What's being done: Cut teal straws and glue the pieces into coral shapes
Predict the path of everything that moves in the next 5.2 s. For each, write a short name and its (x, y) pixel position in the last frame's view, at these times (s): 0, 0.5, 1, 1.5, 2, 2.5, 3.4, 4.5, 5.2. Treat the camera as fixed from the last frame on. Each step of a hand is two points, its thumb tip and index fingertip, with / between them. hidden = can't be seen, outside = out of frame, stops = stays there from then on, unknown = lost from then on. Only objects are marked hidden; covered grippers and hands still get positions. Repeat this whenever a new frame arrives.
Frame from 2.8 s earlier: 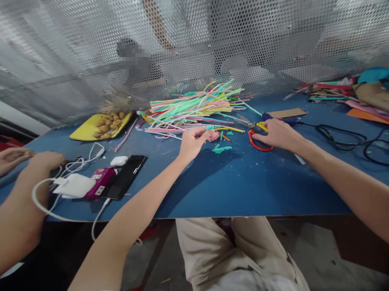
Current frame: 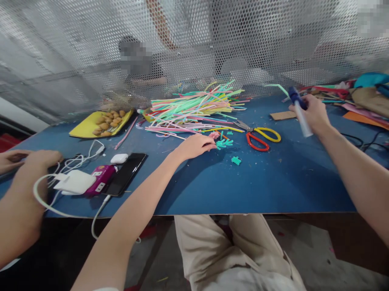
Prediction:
dark blue glue gun: (297, 99) (332, 82) (279, 110) (268, 126) (266, 124) (260, 127) (259, 131) (255, 133) (253, 134)
teal branched coral shape: (224, 145) (226, 145) (232, 139) (230, 143) (229, 150) stops
bent mint green straw: (278, 86) (265, 107) stops
left hand: (214, 147)/(214, 150) (216, 148)/(216, 149) (219, 142)/(221, 139) (218, 143)/(220, 142) (222, 144)/(222, 137) (234, 160)/(234, 159) (228, 158)/(235, 152) (223, 143)/(222, 143) (223, 145)/(223, 144)
right hand: (290, 106)/(294, 104) (326, 82)/(310, 94) (274, 118)/(265, 128) (258, 133)/(254, 138) (254, 131)/(257, 141) (250, 134)/(249, 139) (260, 134)/(250, 145) (255, 133)/(251, 148) (251, 136)/(253, 150)

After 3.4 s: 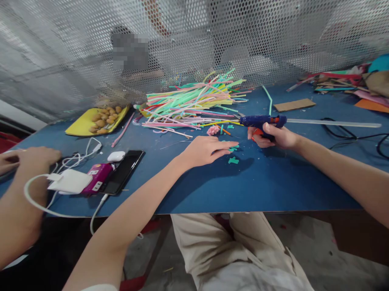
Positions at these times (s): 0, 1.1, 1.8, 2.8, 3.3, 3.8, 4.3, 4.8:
dark blue glue gun: (263, 123) (259, 124) (256, 126) (256, 126) (256, 126) (257, 123) (273, 116) (275, 109)
left hand: (228, 153)/(236, 147) (223, 138)/(222, 137) (223, 139)/(223, 138) (223, 139)/(222, 139) (223, 139)/(222, 139) (224, 139)/(223, 139) (224, 133)/(222, 132) (230, 136)/(228, 135)
right hand: (264, 126)/(253, 138) (258, 125)/(254, 142) (254, 128)/(256, 145) (254, 129)/(257, 145) (253, 130)/(256, 146) (253, 127)/(250, 141) (273, 125)/(278, 113) (241, 135)/(235, 135)

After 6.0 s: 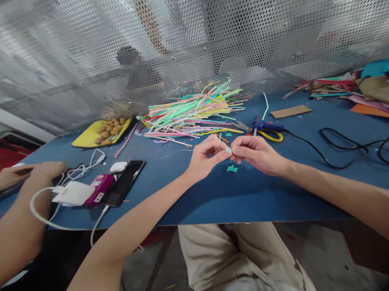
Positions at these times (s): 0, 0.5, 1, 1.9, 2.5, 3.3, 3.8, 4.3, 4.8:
teal branched coral shape: (227, 154) (227, 154) (227, 154) (231, 150) (236, 154) (241, 162) stops
short teal straw piece: (229, 150) (237, 143) (239, 143) (242, 139) (240, 145) hidden hidden hidden hidden
left hand: (230, 155)/(228, 153) (217, 147)/(218, 146) (215, 155)/(215, 152) (215, 148)/(219, 147) (219, 151)/(225, 149) (218, 157)/(229, 156) stops
right hand: (233, 151)/(235, 156) (245, 143)/(244, 145) (246, 144)/(245, 145) (249, 141)/(247, 141) (248, 148)/(246, 148) (248, 162)/(245, 162) (253, 152)/(244, 156) (252, 154)/(244, 157) (246, 155)/(242, 156)

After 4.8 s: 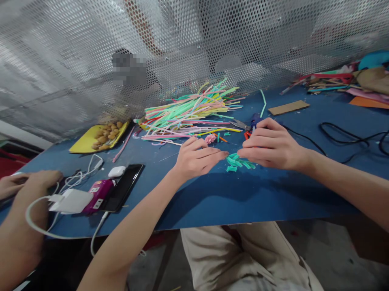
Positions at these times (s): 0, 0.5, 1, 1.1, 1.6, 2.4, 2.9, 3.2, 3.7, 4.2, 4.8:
teal branched coral shape: (240, 161) (238, 161) (238, 161) (237, 161) (240, 159) (239, 161) (239, 162) (236, 162) (239, 160) (234, 152) (235, 151)
left hand: (219, 156)/(226, 155) (220, 156)/(228, 155) (217, 156)/(227, 154) (217, 156)/(226, 153) (218, 156)/(227, 153) (218, 156)/(226, 154) (218, 156)/(226, 155) (217, 156)/(226, 154) (218, 157)/(226, 155) (217, 152)/(220, 151) (215, 152)/(218, 151)
right hand: (245, 155)/(242, 155) (243, 160)/(243, 157) (244, 159)/(242, 158) (244, 158)/(241, 159) (249, 157)/(244, 148) (244, 157)/(244, 157) (242, 159)/(242, 158) (242, 162)/(242, 161) (248, 161)/(247, 158) (259, 151)/(247, 152) (250, 143)/(243, 145)

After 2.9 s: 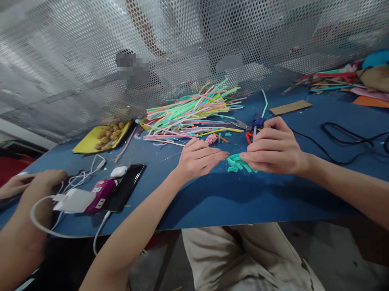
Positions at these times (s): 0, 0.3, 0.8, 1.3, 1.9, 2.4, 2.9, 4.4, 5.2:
teal branched coral shape: (240, 162) (237, 162) (240, 161) (236, 153) (236, 152) (232, 140) (227, 136) (229, 137) (239, 139)
left hand: (219, 157)/(227, 155) (219, 156)/(227, 155) (219, 157)/(227, 155) (218, 153)/(221, 152) (216, 152)/(219, 152) (214, 147)/(218, 144) (212, 142)/(213, 141) (215, 143)/(216, 141) (223, 148)/(224, 146)
right hand: (243, 159)/(243, 159) (243, 162)/(244, 162) (249, 161)/(249, 159) (261, 152)/(249, 152) (252, 144)/(245, 145) (235, 150)/(236, 151) (235, 149)/(233, 151) (236, 144)/(234, 145) (233, 148)/(235, 147)

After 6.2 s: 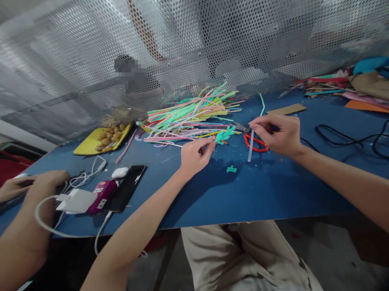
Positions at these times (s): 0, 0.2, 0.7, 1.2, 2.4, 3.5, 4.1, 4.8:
teal branched coral shape: (226, 134) (223, 135) (225, 136) (221, 130) (227, 134) hidden (219, 147) (219, 145)
right hand: (253, 126)/(251, 127) (254, 126)/(253, 127) (253, 131)/(249, 133) (240, 159)/(239, 161) (240, 139)/(239, 140) (253, 118)/(253, 120) (246, 140)/(247, 145) (252, 128)/(253, 128)

